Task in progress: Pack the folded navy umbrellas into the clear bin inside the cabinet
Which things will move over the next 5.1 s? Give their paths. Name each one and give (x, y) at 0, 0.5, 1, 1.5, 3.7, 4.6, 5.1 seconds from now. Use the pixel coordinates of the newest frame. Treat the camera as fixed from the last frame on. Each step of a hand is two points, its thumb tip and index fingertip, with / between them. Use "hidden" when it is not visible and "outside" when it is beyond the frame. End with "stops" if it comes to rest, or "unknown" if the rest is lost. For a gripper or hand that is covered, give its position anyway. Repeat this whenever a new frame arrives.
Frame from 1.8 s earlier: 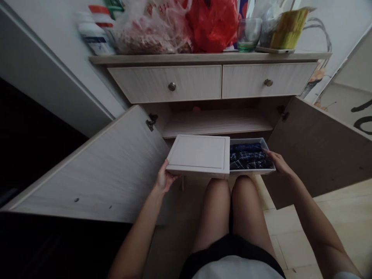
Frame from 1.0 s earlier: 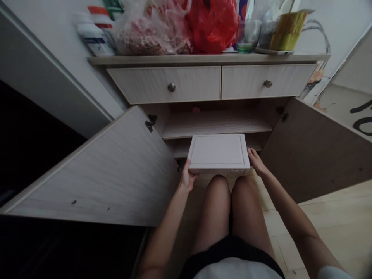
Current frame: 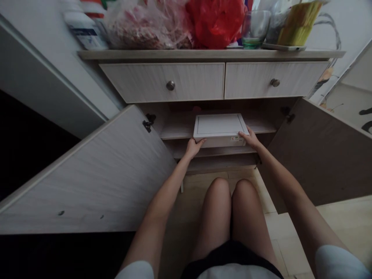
white plastic drawer case: (221, 129) (220, 124) (220, 121) (220, 116) (221, 113) stops
light wood cabinet door: (101, 177) (101, 177) (101, 177) (101, 177) (101, 177) (157, 166) (181, 143)
light wood cabinet door: (321, 155) (321, 155) (321, 155) (321, 155) (321, 155) (288, 141) (269, 133)
left hand: (205, 139)/(201, 137) (206, 132)/(195, 123) (213, 139)/(211, 127) (214, 129)/(210, 118) unknown
right hand: (238, 132)/(238, 126) (237, 125)/(241, 118) (232, 135)/(229, 125) (227, 127)/(228, 116) unknown

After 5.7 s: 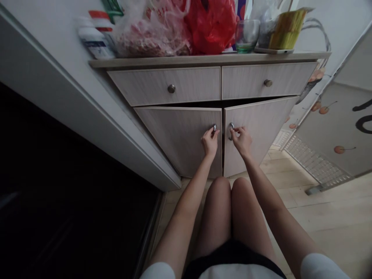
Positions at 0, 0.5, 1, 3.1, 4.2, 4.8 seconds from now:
left hand: (217, 131)/(218, 128) (217, 126)/(219, 123) (217, 123)/(219, 121) (205, 123)/(213, 132) (208, 133)/(206, 121) (208, 132)/(209, 122)
right hand: (231, 129)/(233, 132) (227, 122)/(229, 126) (226, 120)/(227, 123) unknown

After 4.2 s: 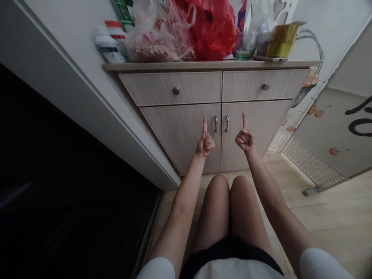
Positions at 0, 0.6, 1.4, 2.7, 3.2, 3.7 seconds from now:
light wood cabinet door: (187, 137) (187, 137) (187, 137) (186, 142) (155, 168) (116, 170)
light wood cabinet door: (253, 133) (253, 133) (253, 133) (259, 135) (283, 142) (312, 151)
left hand: (208, 132)/(207, 121) (209, 132)/(209, 122) (210, 131)/(209, 119) (211, 144)/(212, 145) (140, 190)/(143, 191) (96, 213)/(73, 201)
right hand: (241, 126)/(240, 116) (239, 127)/(239, 116) (238, 126)/(238, 114) (239, 141)/(239, 145) unknown

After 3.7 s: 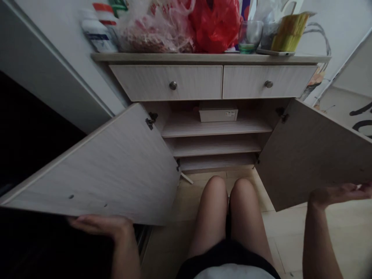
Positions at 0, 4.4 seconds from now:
right hand: (359, 189)/(358, 166) (233, 124)/(231, 108)

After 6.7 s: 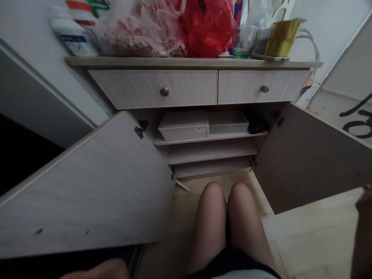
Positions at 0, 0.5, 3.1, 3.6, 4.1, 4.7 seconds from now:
light wood cabinet door: (93, 190) (133, 179) (180, 145) stops
light wood cabinet door: (313, 157) (278, 151) (254, 138) stops

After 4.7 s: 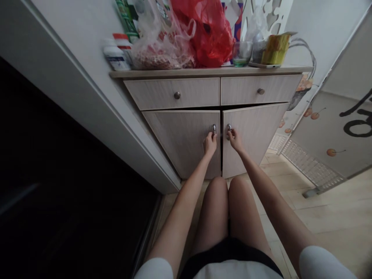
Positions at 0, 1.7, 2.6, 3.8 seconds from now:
clear plastic bin: hidden (231, 122) (232, 123) (225, 173)
light wood cabinet door: (187, 142) (122, 168) stops
light wood cabinet door: (252, 135) (309, 154) stops
left hand: (215, 134)/(216, 135) (106, 207)/(91, 195) (220, 125)/(222, 128) (205, 190)/(210, 188)
right hand: (227, 130)/(226, 132) (365, 174)/(353, 165) (246, 124)/(246, 124) (251, 182)/(251, 184)

